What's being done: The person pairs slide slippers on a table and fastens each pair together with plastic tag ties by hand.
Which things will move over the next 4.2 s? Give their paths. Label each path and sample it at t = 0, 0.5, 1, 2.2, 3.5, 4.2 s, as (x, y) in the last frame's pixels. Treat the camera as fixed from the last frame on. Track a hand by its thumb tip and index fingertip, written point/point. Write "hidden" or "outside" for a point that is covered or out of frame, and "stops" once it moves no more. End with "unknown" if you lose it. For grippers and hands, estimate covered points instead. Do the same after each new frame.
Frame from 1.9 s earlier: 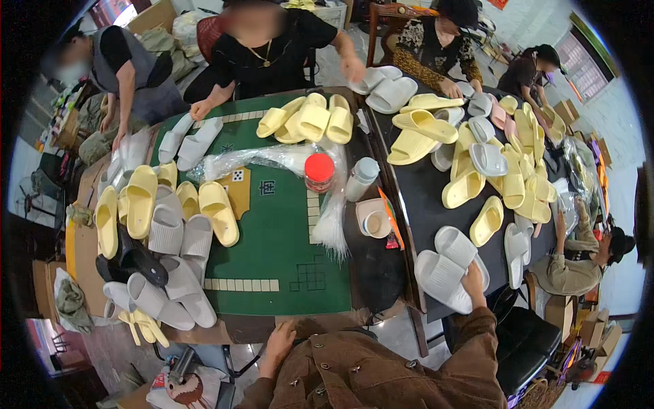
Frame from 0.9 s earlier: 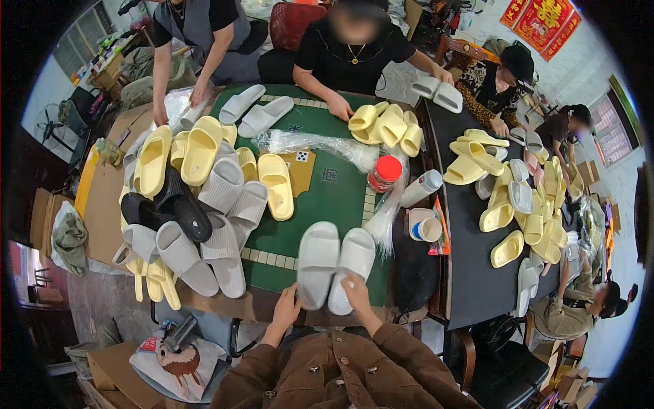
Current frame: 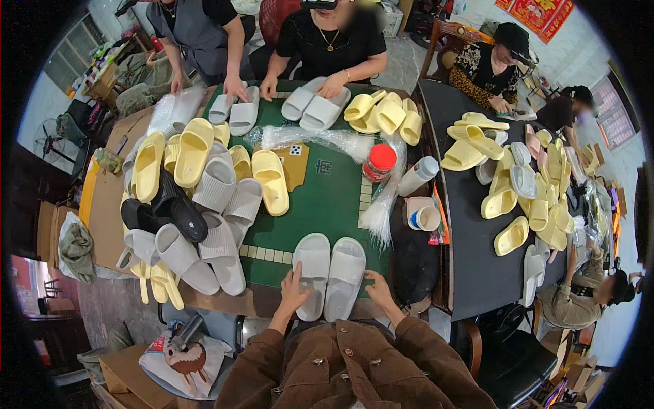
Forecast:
left hand: (308, 289)/(299, 264) (330, 286)/(344, 285) (286, 278)/(293, 271) (298, 312)/(301, 306) (334, 285)/(322, 277) (333, 283)/(323, 268)
right hand: (365, 288)/(367, 271) (347, 300)/(336, 295) (355, 324)/(343, 315) (344, 303)/(337, 301) (340, 280)/(338, 281) (353, 250)/(352, 250)

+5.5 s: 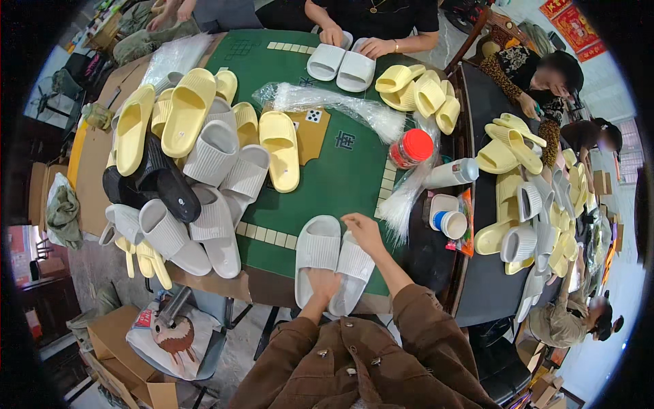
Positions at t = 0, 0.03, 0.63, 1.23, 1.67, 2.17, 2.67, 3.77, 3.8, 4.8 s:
thin clear plastic tag tie: hidden hidden hidden (339, 234) (350, 241) (348, 246) (349, 251) hidden hidden hidden
left hand: (338, 272)/(329, 258) (338, 270)/(329, 258) (336, 277)/(325, 270) (338, 239)/(336, 231) (346, 247)/(345, 243) (347, 252)/(345, 250) (346, 255)/(343, 252) (328, 265)/(332, 267) (327, 268)/(331, 269) (346, 290)/(346, 274)
right hand: (347, 226)/(345, 221) (346, 223)/(343, 219) (335, 222)/(334, 222) (344, 235)/(341, 234) (361, 240)/(358, 238) (356, 247)/(353, 247) (354, 250)/(353, 248) (413, 257)/(401, 268) (414, 260)/(402, 271) (417, 305)/(403, 315)

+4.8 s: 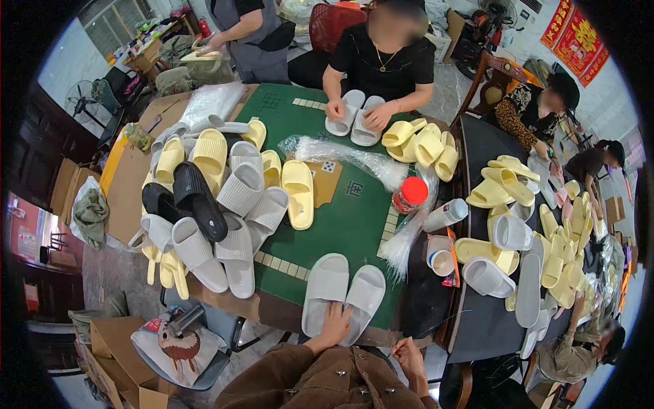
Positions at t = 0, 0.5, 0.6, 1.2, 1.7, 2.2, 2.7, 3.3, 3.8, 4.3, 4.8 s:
pair of gray slide slippers: (343, 299) (330, 276) (333, 276) (322, 190) (294, 142) stops
pair of gray slide slippers: (501, 256) (501, 256) (501, 256) (501, 256) (501, 256) (501, 256) (505, 247) (460, 325) (344, 293) stops
left hand: (347, 322)/(348, 307) (335, 299)/(334, 285) (339, 301)/(337, 286) (321, 198)/(316, 190) (322, 230)/(318, 210) (316, 315)/(314, 302) (305, 317)/(302, 305) (315, 310)/(316, 299) (306, 300)/(302, 284) (326, 298)/(319, 274) (349, 313)/(354, 304)
right hand: (413, 338)/(399, 347) (417, 338)/(402, 347) (411, 340)/(397, 349) (406, 347)/(392, 354) (486, 335)/(481, 326) (503, 272)/(515, 267) (507, 240)/(513, 234) (471, 339)/(472, 326) (376, 313)/(375, 304) (377, 300)/(380, 289) (367, 304)/(372, 304)

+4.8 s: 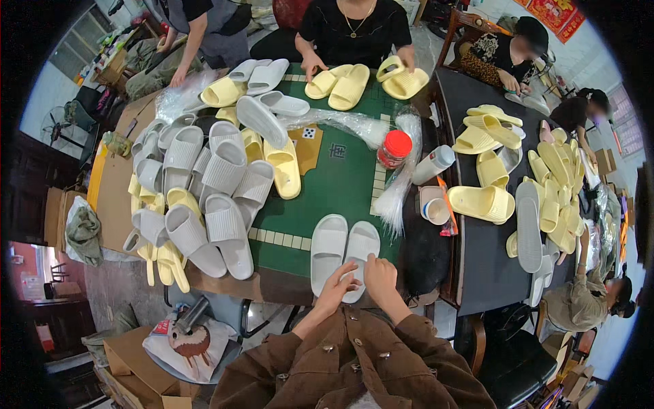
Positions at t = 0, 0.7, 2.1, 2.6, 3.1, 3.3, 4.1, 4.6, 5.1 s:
left hand: (350, 276)/(354, 266) (313, 290)/(318, 287) (349, 283)/(335, 258) (350, 273)/(336, 256) (346, 266)/(336, 259) (347, 266)/(335, 263) (351, 266)/(337, 264) (349, 269)/(337, 267) (332, 280)/(332, 272)
right hand: (367, 265)/(372, 265) (352, 310)/(347, 306) (353, 281)/(350, 262) (353, 281)/(349, 264) (353, 280)/(350, 264) (359, 280)/(354, 264) (345, 218)/(342, 214) (343, 218)/(344, 217) (359, 231)/(356, 231)

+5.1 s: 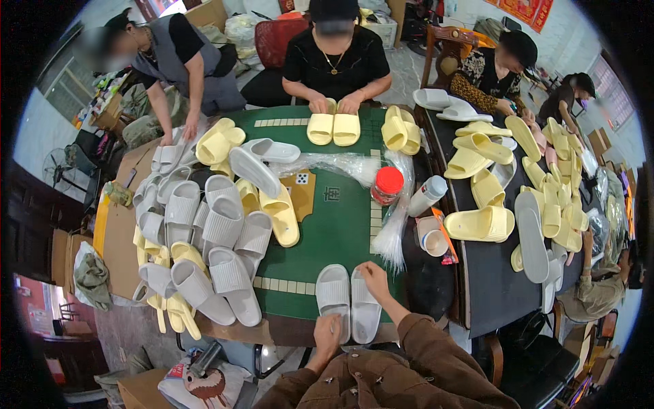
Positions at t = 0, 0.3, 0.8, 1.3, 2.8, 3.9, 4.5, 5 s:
thin clear plastic tag tie: hidden hidden (355, 279) (352, 273) (362, 285) (371, 261) (420, 299) hidden
left hand: (340, 319)/(339, 312) (349, 280)/(350, 268) (352, 283)/(351, 281) (349, 277)/(348, 274) (355, 288)/(357, 285) (358, 270)/(361, 268) (352, 297)/(352, 295) (358, 325)/(359, 322)
right hand: (362, 269)/(360, 269) (357, 273)/(355, 275) (361, 276)/(358, 274) (359, 271)/(355, 269) (369, 288)/(369, 286) (387, 255)/(383, 253) (498, 289)/(502, 275) (519, 263)/(523, 259)

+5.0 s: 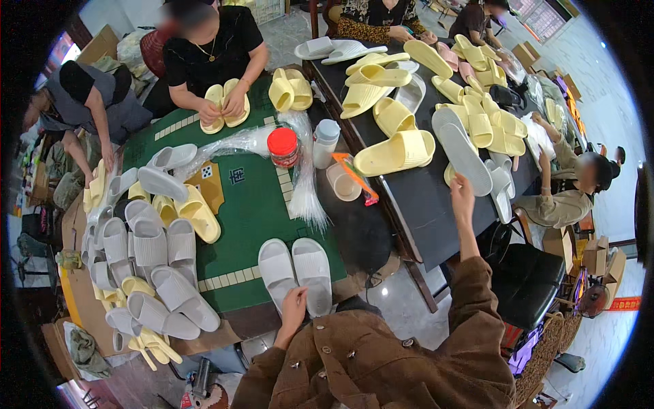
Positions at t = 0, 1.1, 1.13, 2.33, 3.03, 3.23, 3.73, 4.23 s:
pair of yellow slide slippers: (394, 153) (451, 219) (452, 223) (413, 227) (427, 238) (416, 230) stops
left hand: (306, 294)/(306, 291) (297, 292)/(296, 286) (297, 292)/(296, 286) (295, 291)/(294, 286) (294, 294)/(294, 288) (295, 293)/(293, 288) (299, 291)/(286, 283) (300, 281)/(293, 278)
right hand: (451, 181)/(456, 176) (488, 213)/(484, 206) (488, 218)/(484, 208) (437, 228)/(438, 212) (456, 237)/(460, 224) (441, 233)/(454, 215) (424, 238)/(440, 227) (419, 221)/(435, 219)

